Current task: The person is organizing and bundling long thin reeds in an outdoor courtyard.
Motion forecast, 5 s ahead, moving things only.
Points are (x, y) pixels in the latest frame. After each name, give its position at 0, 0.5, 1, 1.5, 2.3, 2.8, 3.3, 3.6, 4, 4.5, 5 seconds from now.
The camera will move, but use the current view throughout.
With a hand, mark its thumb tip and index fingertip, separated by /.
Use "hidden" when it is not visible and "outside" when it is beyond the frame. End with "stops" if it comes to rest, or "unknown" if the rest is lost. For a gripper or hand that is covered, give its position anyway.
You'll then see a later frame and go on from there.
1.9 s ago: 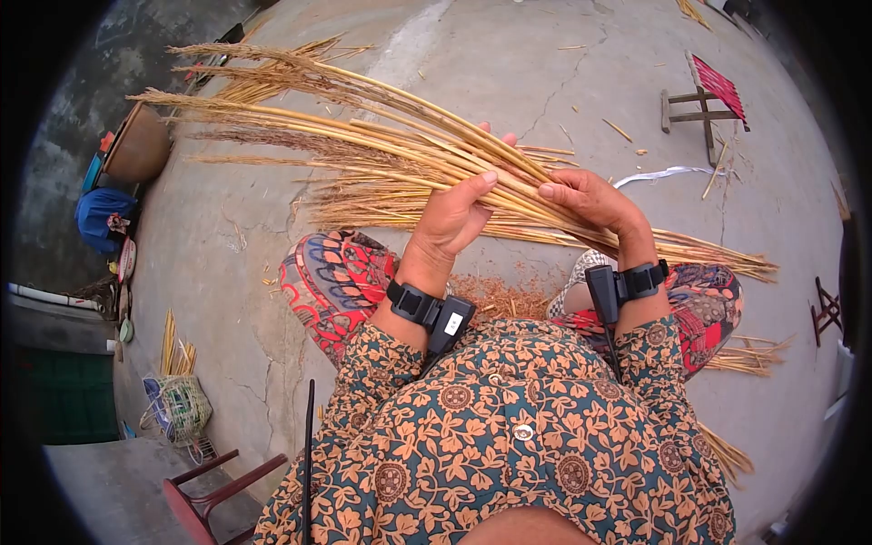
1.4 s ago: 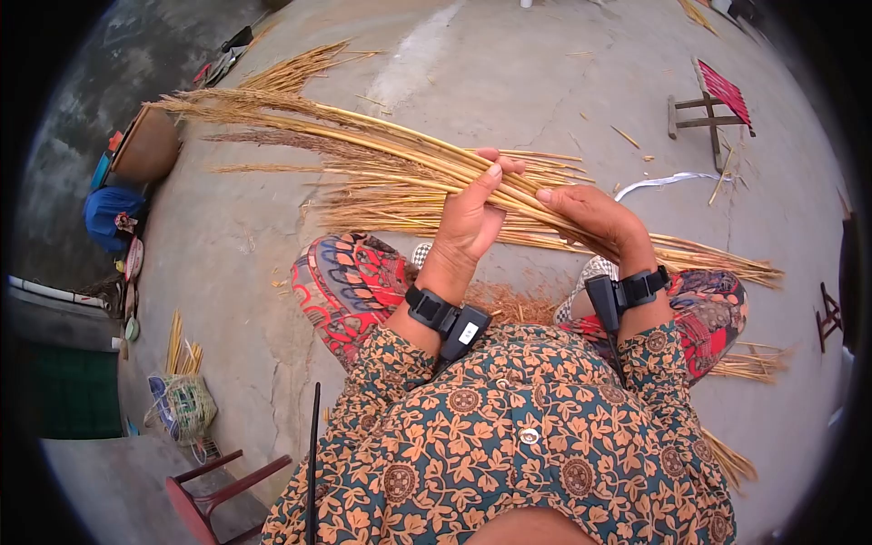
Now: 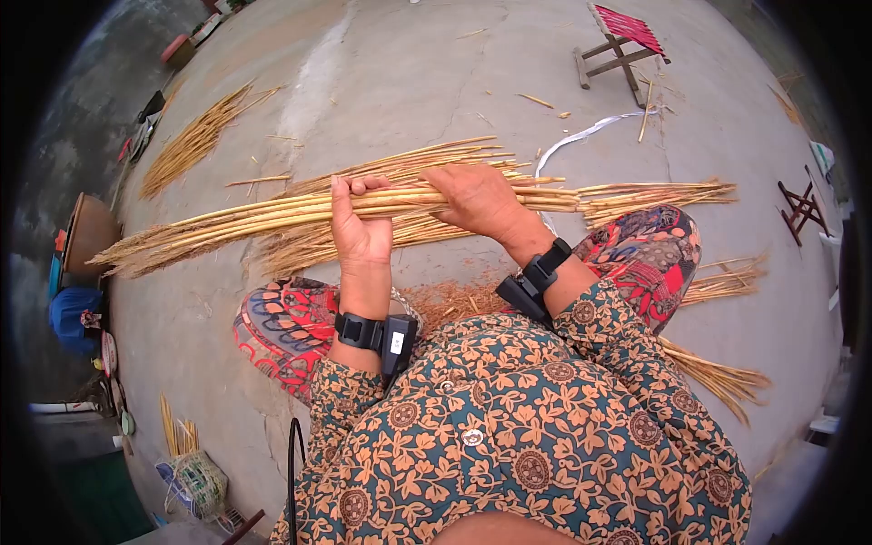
bundle of reeds: (320, 210) (255, 199) (255, 217) (282, 136) (745, 147) (716, 268) (700, 275) (705, 314) (718, 312) (701, 278) (709, 271)
left hand: (335, 177)/(347, 188) (329, 180)/(338, 178) (299, 183)/(311, 193) (334, 177)/(338, 150) (301, 177)/(305, 162) (224, 177)/(233, 162) (233, 209)/(242, 199) (242, 200)/(251, 191) (252, 176)/(261, 164) (288, 144)/(298, 131) (292, 151)/(300, 139)
right hand: (441, 210)/(430, 179) (459, 224)/(449, 203) (432, 217)/(431, 195) (426, 235)/(429, 225) (797, 139)/(786, 146) (690, 251)/(689, 255) (660, 272)/(658, 274) (662, 297)/(657, 303) (669, 294)/(666, 297) (668, 277)/(661, 281) (685, 258)/(682, 262)

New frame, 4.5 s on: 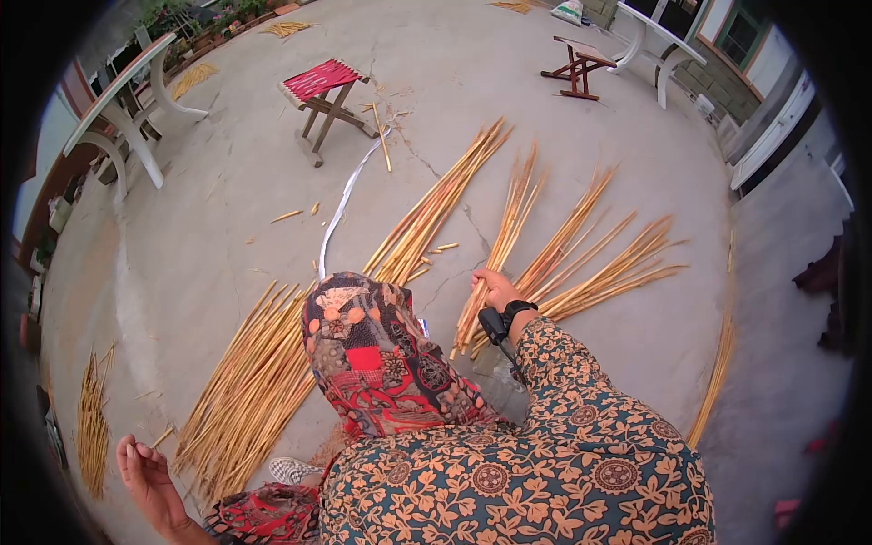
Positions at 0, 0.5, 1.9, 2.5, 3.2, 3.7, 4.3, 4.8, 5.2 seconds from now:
bundle of reeds: (504, 245) (511, 227) (492, 242) stops
bundle of reeds: (433, 210) (433, 210) (433, 210) (433, 210) (433, 210) (433, 210) (433, 210) (426, 211) (412, 201)
bundle of reeds: (561, 245) (561, 245) (561, 245) (561, 245) (545, 270) (544, 255) (515, 249) (496, 214) (496, 214)
left hand: (130, 449)/(129, 435) (136, 450)/(134, 438) (132, 448)/(133, 436) (133, 452)/(134, 437) (140, 453)/(141, 441) (139, 458)/(141, 448) (137, 460)/(138, 451) (153, 443)/(157, 440) (149, 447)/(154, 441)
right hand: (479, 272)/(476, 280) (483, 240)/(484, 245) (480, 280)/(499, 280) (501, 293)/(508, 287) (520, 299)/(531, 308) (502, 303)/(535, 293) (501, 282)/(520, 265) (406, 249)/(440, 226) (387, 249)/(414, 222)

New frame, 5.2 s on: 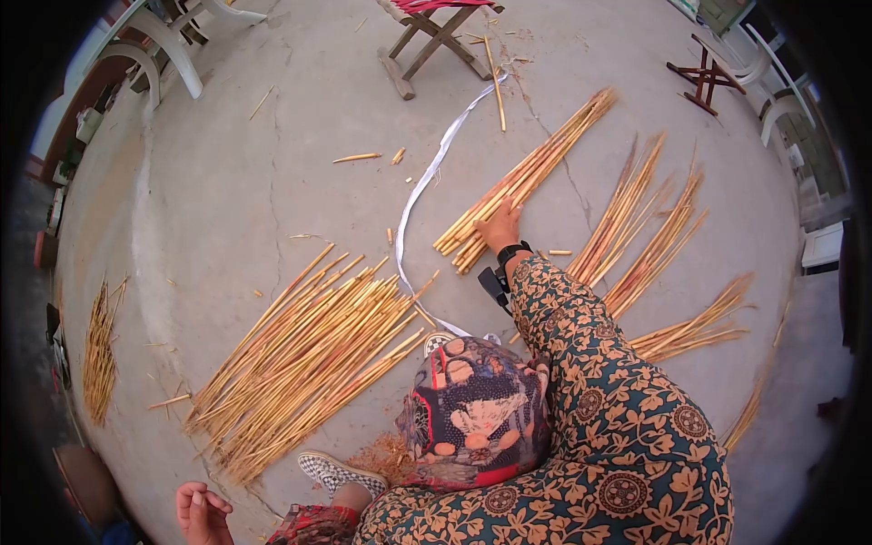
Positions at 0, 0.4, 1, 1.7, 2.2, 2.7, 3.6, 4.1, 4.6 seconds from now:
bundle of reeds: (616, 221) (616, 221) (581, 237) (554, 218) (542, 223) stops
bundle of reeds: (525, 180) (492, 174) (486, 178) stops
bundle of reeds: (654, 256) (654, 256) (654, 256) (654, 256) (635, 285) (619, 255) (634, 281) stops
bundle of reeds: (681, 334) (681, 334) (681, 334) (681, 334) (681, 334) (681, 334) (661, 344) (655, 321) (648, 308)
right hand: (476, 223)/(513, 197) (480, 226)/(505, 198) (543, 254)/(573, 243) (534, 251)/(559, 234) (582, 304)/(611, 302) (559, 266)/(593, 264) (624, 340)/(636, 365) (608, 327)/(638, 334) (600, 332)/(625, 342)

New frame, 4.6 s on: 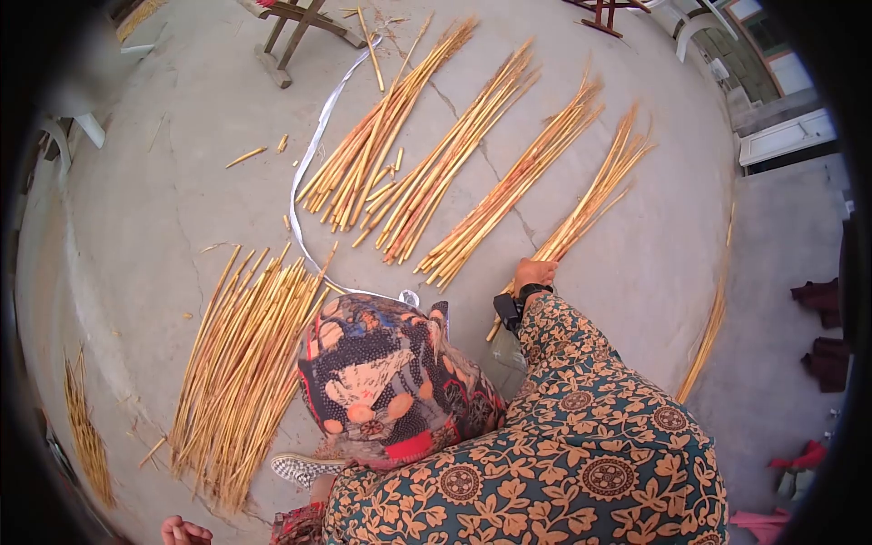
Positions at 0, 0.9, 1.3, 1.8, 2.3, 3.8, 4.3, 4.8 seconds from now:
bundle of reeds: (572, 229) (610, 225) hidden hidden hidden hidden hidden hidden
large pile of reeds: (243, 368) (243, 368) (243, 368) (243, 368) (249, 394) (220, 409) stops
long thin reed: hidden hidden hidden hidden hidden (262, 423) (253, 458) (241, 465)
right hand: (526, 262)/(556, 267) (434, 111)/(428, 99) (29, 323)/(33, 291) (242, 304)/(234, 293) (221, 348)/(208, 321) (284, 389)/(278, 385) (282, 433)/(279, 428) (257, 433)/(270, 424)

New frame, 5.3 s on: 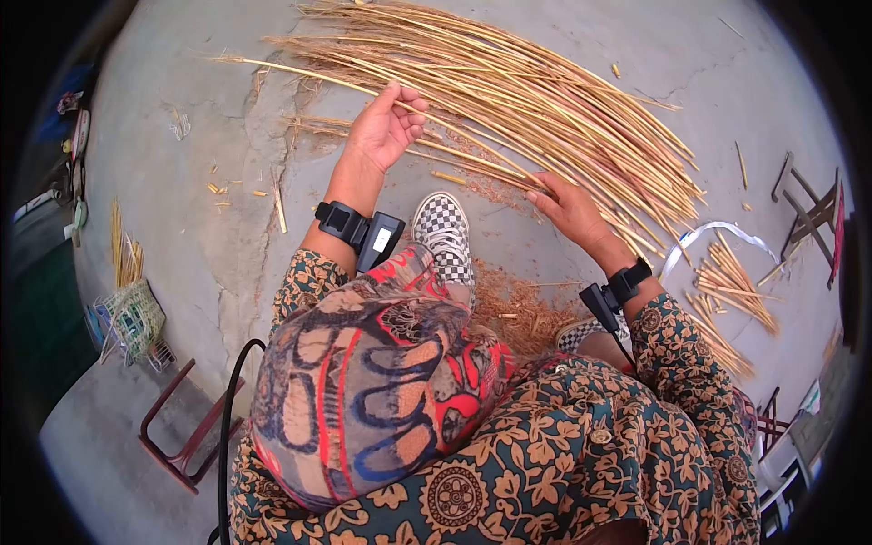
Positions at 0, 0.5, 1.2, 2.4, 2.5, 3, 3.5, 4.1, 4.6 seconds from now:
long thin reed: (425, 116) (429, 142) (425, 171) (452, 189) (449, 187) (408, 168) (416, 167) (406, 165) (422, 175)
long thin reed: hidden hidden (475, 139) (473, 186) (464, 183) (437, 172) (441, 173) (436, 168) (451, 178)
long thin reed: hidden hidden hidden hidden hidden hidden (505, 133) (446, 157) (478, 177)
left hand: (395, 82)/(412, 95) (464, 146)/(474, 161) (473, 183)/(490, 183) (467, 175)/(483, 175) (471, 177)/(488, 177) (469, 177)/(488, 193) (471, 182)/(488, 189) (474, 182)/(490, 176) (462, 173)/(479, 169)
right hand: (532, 192)/(534, 179) (544, 218)/(545, 215) (564, 201)/(567, 199) (597, 225)/(600, 238) (575, 232)/(581, 246) (577, 212)/(582, 217) (600, 181)/(601, 170) (547, 213)/(540, 215) (609, 214)/(596, 233)

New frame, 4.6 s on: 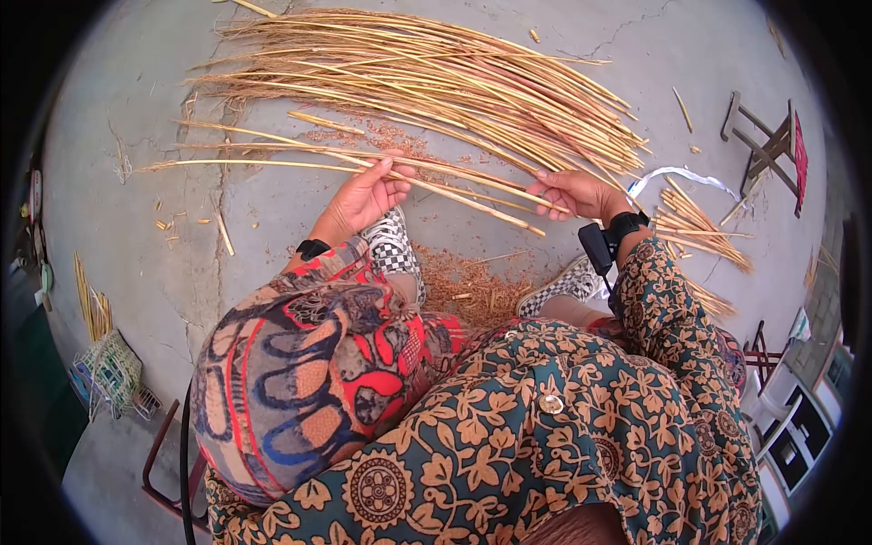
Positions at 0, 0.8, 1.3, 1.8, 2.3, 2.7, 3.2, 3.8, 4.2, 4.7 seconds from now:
long thin reed: (347, 169) (346, 168) (340, 165) (338, 164) (324, 165) (336, 167) stops
long thin reed: (375, 166) (370, 166) (369, 163) (367, 161) (353, 159) stops
long thin reed: (402, 161) (365, 160) (361, 157) (361, 155) (345, 153) (355, 155) stops
long thin reed: hidden hidden hidden hidden (393, 149) (408, 164) (374, 158) stops
right hand: (540, 172)/(531, 194) (525, 161)/(526, 153) (506, 153)/(503, 144) (506, 163)/(507, 159) (509, 178)/(512, 175) (523, 210)/(519, 207) (504, 153)/(497, 124) (515, 137)/(512, 120) (528, 132)/(529, 126) (431, 181)/(427, 170)

